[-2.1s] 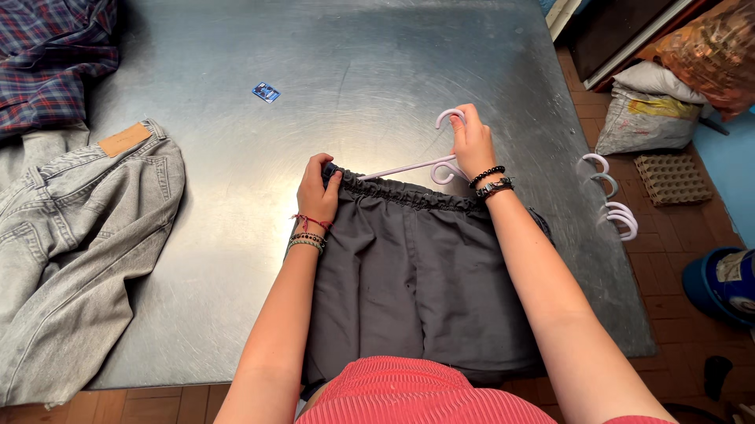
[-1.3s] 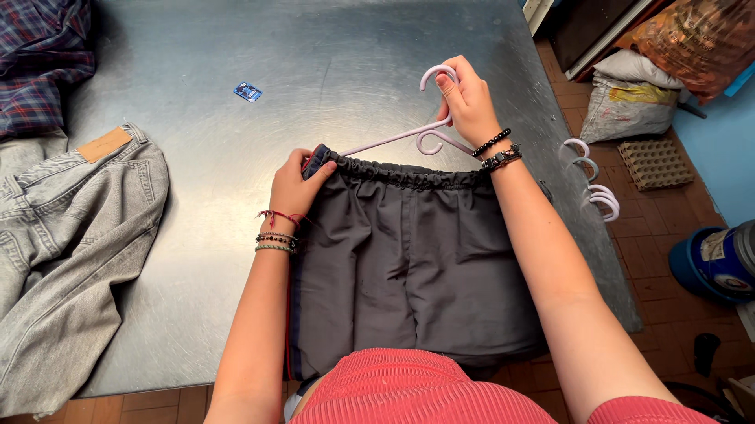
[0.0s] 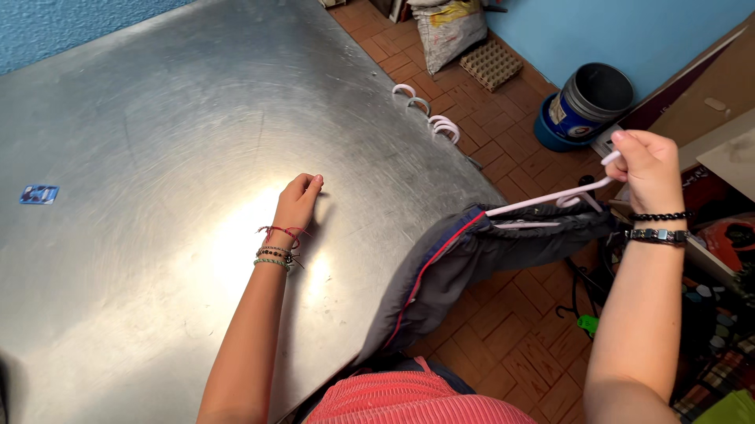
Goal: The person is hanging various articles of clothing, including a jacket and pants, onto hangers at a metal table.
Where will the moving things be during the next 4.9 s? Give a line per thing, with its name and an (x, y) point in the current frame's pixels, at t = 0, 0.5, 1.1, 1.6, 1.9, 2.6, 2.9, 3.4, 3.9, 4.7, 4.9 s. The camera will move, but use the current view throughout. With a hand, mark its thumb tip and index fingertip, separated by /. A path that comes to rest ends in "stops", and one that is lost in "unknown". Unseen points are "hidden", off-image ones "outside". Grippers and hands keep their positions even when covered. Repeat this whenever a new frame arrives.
dark grey shorts with red side stripe: (472, 259) (552, 259) (584, 192) (482, 116) (446, 102) (433, 111) (432, 113) hidden hidden hidden hidden
lilac plastic hanger: (572, 203) (638, 212) (620, 134) (504, 84) (444, 73) (395, 74) (386, 73) (381, 75) (375, 78) stops
left hand: (319, 177)/(321, 192) (349, 174)/(340, 175) (349, 171)/(342, 168) (333, 165)/(319, 159) (333, 165)/(319, 160) (332, 163)/(319, 158) (331, 164)/(319, 159) (316, 166)/(315, 163) (282, 214)/(278, 206) outside outside
right hand: (614, 133)/(632, 165) (654, 159)/(677, 186) (632, 96)/(639, 116) (518, 61)/(512, 64) (452, 49)/(447, 52) (391, 69)/(389, 71) (382, 70)/(381, 67) (373, 84)/(371, 73) (283, 191)/(274, 187) (183, 294)/(172, 289) (183, 296)/(173, 291)

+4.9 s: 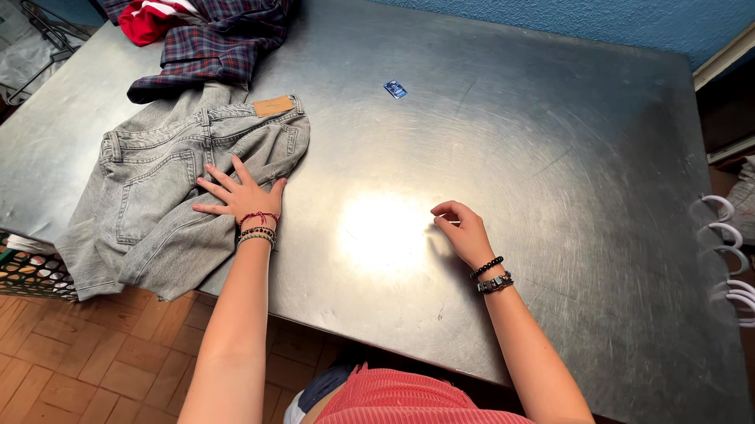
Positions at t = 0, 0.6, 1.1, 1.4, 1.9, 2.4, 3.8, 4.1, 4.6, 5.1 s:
light grey jeans: (183, 192) (180, 215) (296, 237) (345, 239) (380, 249) (380, 253) (421, 272) (412, 279) (417, 308) (466, 418)
left hand: (281, 180)/(233, 159) (249, 183)/(230, 180) (379, 206)/(362, 208) (444, 245)/(423, 230) (284, 190)/(244, 178) (278, 200)/(274, 190) (423, 228)/(419, 236) (432, 250)/(433, 249) (433, 274)/(436, 270) (467, 378)/(471, 363)
right hand: (437, 220)/(433, 212) (429, 230)/(422, 223) (393, 219)/(389, 218) (428, 211)/(424, 213) (448, 234)/(457, 224) (453, 237)/(462, 225) (485, 254)/(494, 246) (489, 269)/(493, 265) (494, 293)/(494, 290) (537, 398)/(539, 391)

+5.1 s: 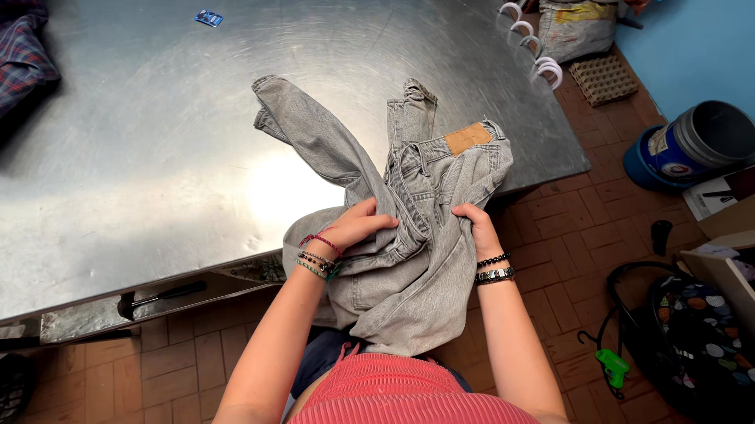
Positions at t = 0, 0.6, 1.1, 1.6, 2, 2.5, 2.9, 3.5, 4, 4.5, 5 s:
light grey jeans: (401, 241) (496, 250) (535, 273) (496, 287) (502, 277) (482, 275) (477, 263) (416, 239) (386, 228) (327, 175) (319, 134)
left hand: (393, 221)/(393, 213) (429, 294)/(419, 303) (540, 278)/(494, 259) (510, 259)/(510, 248) (525, 279)/(540, 256) (507, 281)/(528, 248) (476, 255)/(504, 217) (291, 218)/(289, 197) (252, 203)/(249, 184) (146, 112)/(136, 106) (141, 39)/(126, 36)
right hand: (448, 206)/(448, 202) (544, 275)/(561, 247) (569, 307)/(589, 270) (523, 311)/(533, 276) (526, 285)/(539, 252) (527, 272)/(521, 259) (544, 266)/(537, 246) (574, 235)/(563, 196) (519, 160)/(531, 144) (470, 84)/(481, 78) (451, 21)/(471, 25)

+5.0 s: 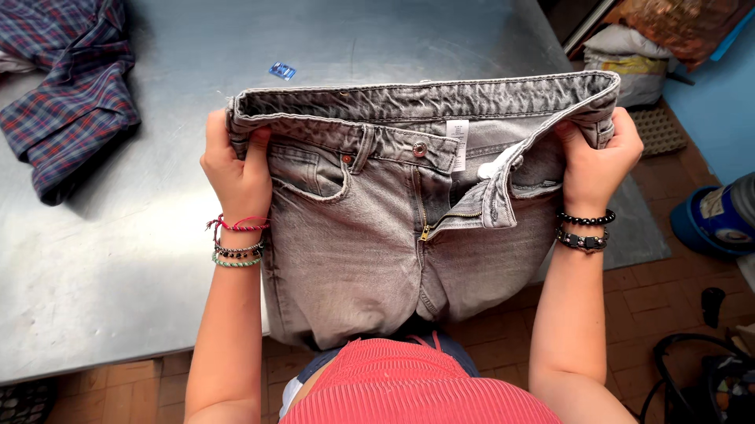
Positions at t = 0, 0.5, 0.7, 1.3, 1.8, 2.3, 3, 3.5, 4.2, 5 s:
light grey jeans: (415, 218) (436, 178) (424, 189) (418, 201) (416, 205) (416, 205) (416, 205) (416, 205) (414, 203) (412, 190)
lilac plastic hanger: (627, 146) (627, 146) (627, 146) (627, 146) (627, 146) (625, 144) (683, 178) (721, 127) (491, 111) outside
left hand: (263, 124)/(249, 120) (311, 80)/(300, 83) (318, 103)/(309, 107) (324, 126)/(308, 129) (321, 127)/(305, 129) (322, 127)/(306, 128) (322, 123)/(307, 123) (323, 116)/(305, 110) (389, 133)/(377, 116) (378, 126)/(365, 137)
right hand: (559, 115)/(580, 120) (534, 74)/(552, 73) (500, 88)/(514, 92) (480, 110)/(498, 110) (619, 146)/(633, 143) (626, 150)/(638, 146) (706, 144)/(716, 135) outside (524, 66)/(514, 78) outside

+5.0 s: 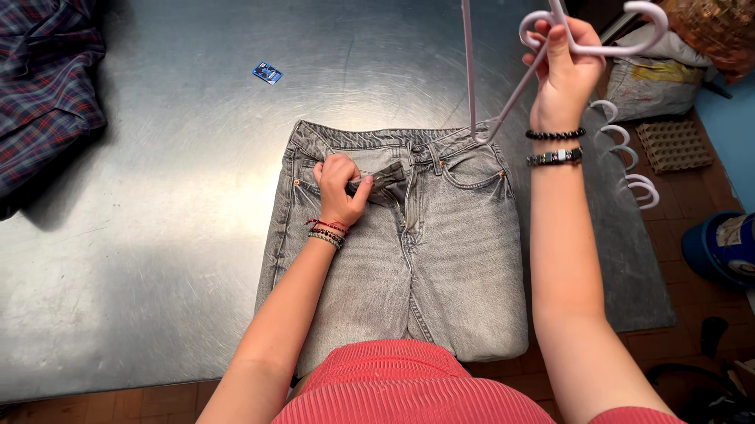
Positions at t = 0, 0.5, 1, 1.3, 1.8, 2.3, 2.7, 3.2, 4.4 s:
light grey jeans: (403, 247) (403, 249) (401, 250) (402, 253) (403, 254) (408, 259) (416, 249) (418, 238) (414, 237)
lilac plastic hanger: (528, 33) (434, 28) (409, 100) (402, 69) (413, 111) (428, 132) (430, 133) (422, 103) (422, 103)
left hand: (369, 176)/(354, 186) (369, 181)/(352, 198) (365, 172)/(354, 185) (377, 180)/(363, 183) (372, 177)/(357, 186) (331, 155)/(322, 163) (347, 132)/(339, 140) (418, 165)/(409, 151) (426, 225)/(399, 214)
right hand: (555, 26)/(557, 20) (454, 12)/(451, 20) (415, 84)/(418, 91) (416, 52)/(416, 56) (419, 102)/(422, 106) (430, 123)/(433, 127) (420, 129)/(426, 132) (439, 159)/(439, 147) (426, 208)/(436, 200)

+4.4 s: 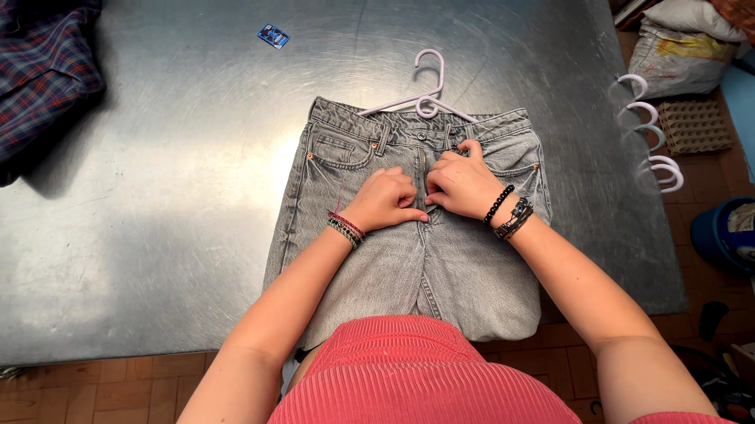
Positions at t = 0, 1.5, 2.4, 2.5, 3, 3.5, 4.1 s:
left hand: (428, 220)/(399, 208) (429, 213)/(403, 202) (417, 128)/(417, 114) (416, 125)/(416, 108) (417, 116)/(417, 113) (411, 140)/(409, 108) (406, 144)/(402, 112)
right hand: (429, 201)/(439, 194) (414, 153)/(415, 146) (425, 135)/(424, 128) (421, 136)/(420, 131) (420, 128)/(417, 122) (415, 122)/(410, 116) (407, 122)/(406, 117)

